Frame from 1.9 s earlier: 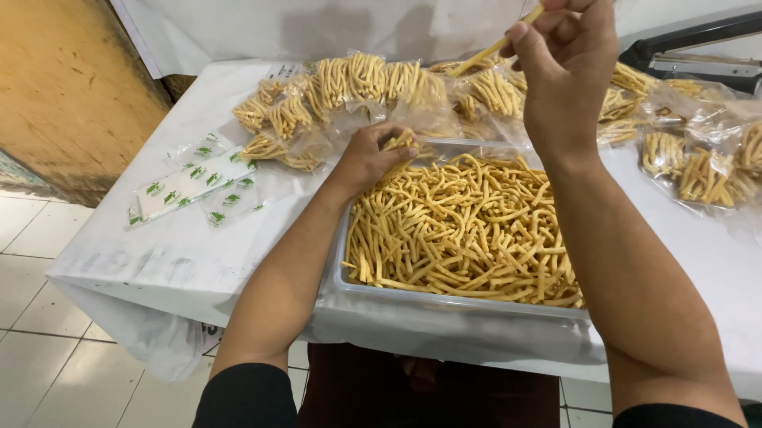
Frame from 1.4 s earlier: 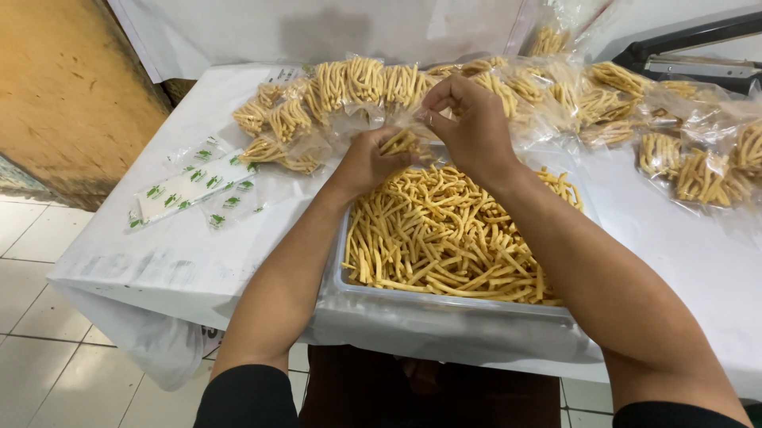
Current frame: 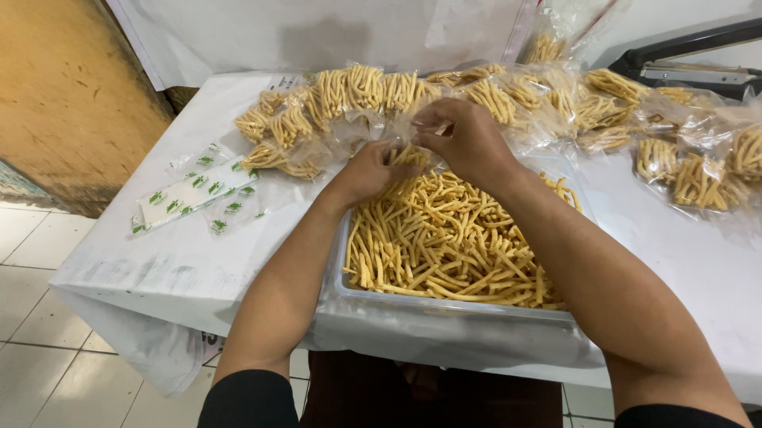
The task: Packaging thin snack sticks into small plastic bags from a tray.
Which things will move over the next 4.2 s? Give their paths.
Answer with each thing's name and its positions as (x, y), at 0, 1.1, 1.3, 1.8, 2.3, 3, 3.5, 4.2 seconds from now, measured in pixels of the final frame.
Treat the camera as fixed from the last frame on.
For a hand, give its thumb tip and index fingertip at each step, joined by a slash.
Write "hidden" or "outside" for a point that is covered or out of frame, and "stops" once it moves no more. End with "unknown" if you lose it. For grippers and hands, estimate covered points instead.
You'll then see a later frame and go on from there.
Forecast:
left hand: (417, 181)/(420, 160) (414, 159)/(413, 152) (412, 160)/(407, 141) (413, 160)/(409, 146) (418, 168)/(413, 153) (430, 175)/(425, 153) (431, 180)/(430, 167) (418, 165)/(418, 144)
right hand: (415, 145)/(410, 127) (441, 89)/(451, 102) (405, 218)/(398, 208) (433, 142)/(427, 137) (393, 222)/(390, 219) (487, 105)/(486, 103) (420, 156)/(419, 149) (411, 221)/(403, 221)

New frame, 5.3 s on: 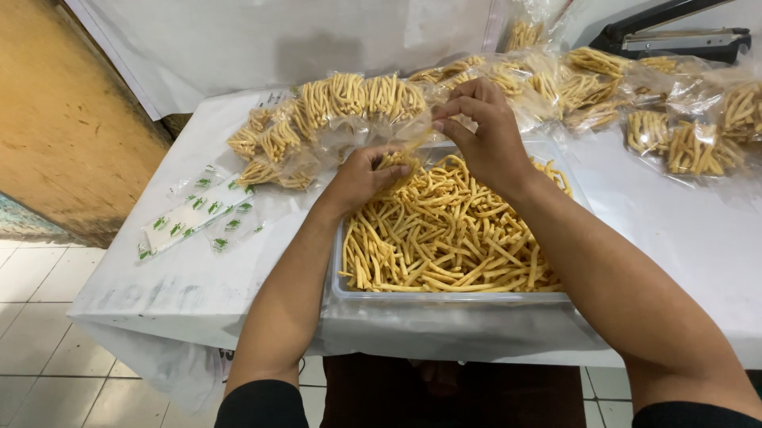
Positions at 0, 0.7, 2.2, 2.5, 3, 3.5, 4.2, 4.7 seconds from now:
clear plastic bag of snack sticks: (400, 160) (398, 163) (390, 153) (398, 158) (399, 159) (394, 162) (392, 155) (386, 151)
thin yellow snack stick: hidden hidden (448, 88) (426, 122) (400, 153) hidden hidden hidden
left hand: (411, 169)/(411, 150) (412, 186)/(412, 158) (400, 161)/(394, 146) (409, 172)/(410, 158) (414, 177)/(408, 174) (411, 183)/(410, 173) (407, 168)/(402, 151) (399, 156)/(391, 145)
right hand: (435, 125)/(436, 120) (414, 156)/(410, 151) (478, 78)/(471, 72) (454, 106)/(442, 98) (413, 137)/(412, 122) (404, 160)/(398, 150) (425, 130)/(427, 128) (390, 238)/(378, 229)

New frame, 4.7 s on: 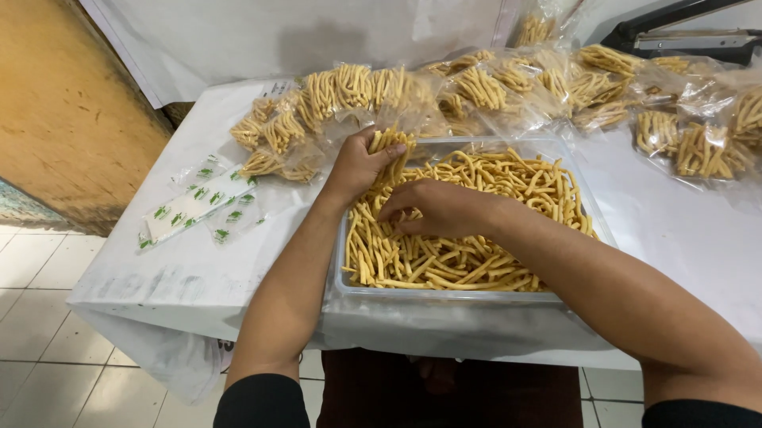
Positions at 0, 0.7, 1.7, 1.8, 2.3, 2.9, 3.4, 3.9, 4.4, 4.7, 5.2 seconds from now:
clear plastic bag of snack sticks: (393, 146) (395, 148) (406, 158) (405, 158) (408, 162) (401, 160) stops
thin yellow snack stick: hidden (484, 67) (410, 148) (415, 142) (413, 155) hidden hidden hidden hidden hidden hidden
left hand: (407, 152)/(398, 141) (410, 154)/(408, 139) (415, 176)/(418, 157) (417, 177)/(419, 158) (418, 179)/(416, 150) (412, 169)/(413, 151) (414, 170)/(416, 154) (414, 159)/(418, 149) (416, 172)/(418, 142) stops
right hand: (396, 235)/(383, 226) (514, 62)/(509, 58) (436, 133)/(433, 133) (442, 123)/(438, 126) (440, 130)/(431, 130) (425, 156)/(409, 145) (413, 167)/(419, 166) (418, 158)/(427, 153) (417, 163)/(414, 159) (412, 163)/(408, 158) (415, 164)/(420, 166)

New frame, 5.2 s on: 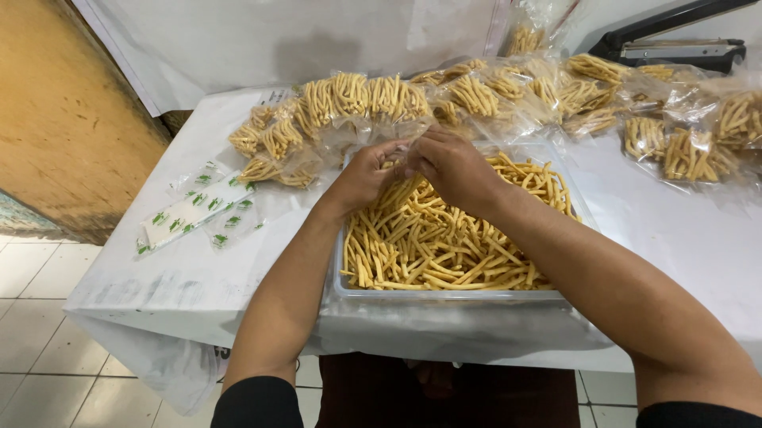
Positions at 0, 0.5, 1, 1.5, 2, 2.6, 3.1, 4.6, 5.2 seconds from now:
clear plastic bag of snack sticks: (398, 166) (404, 165) (381, 152) (380, 154) (394, 163) (396, 167) (394, 168) (395, 167) (395, 159)
thin yellow snack stick: hidden hidden hidden hidden (489, 71) (418, 159) hidden hidden hidden
left hand: (411, 171)/(415, 140) (416, 192)/(414, 172) (405, 156)/(395, 137) (399, 150)/(396, 129) (412, 167)/(414, 156) (413, 173)/(417, 152) (410, 168)/(412, 150) (399, 144)/(407, 146) (403, 176)/(400, 141)
right hand: (413, 167)/(418, 168) (427, 130)/(436, 132) (429, 199)/(421, 199) (409, 208)/(408, 204) (509, 64)/(521, 62) (432, 128)/(432, 116) (411, 147)/(416, 159) (423, 131)/(445, 97) (398, 213)/(387, 211)

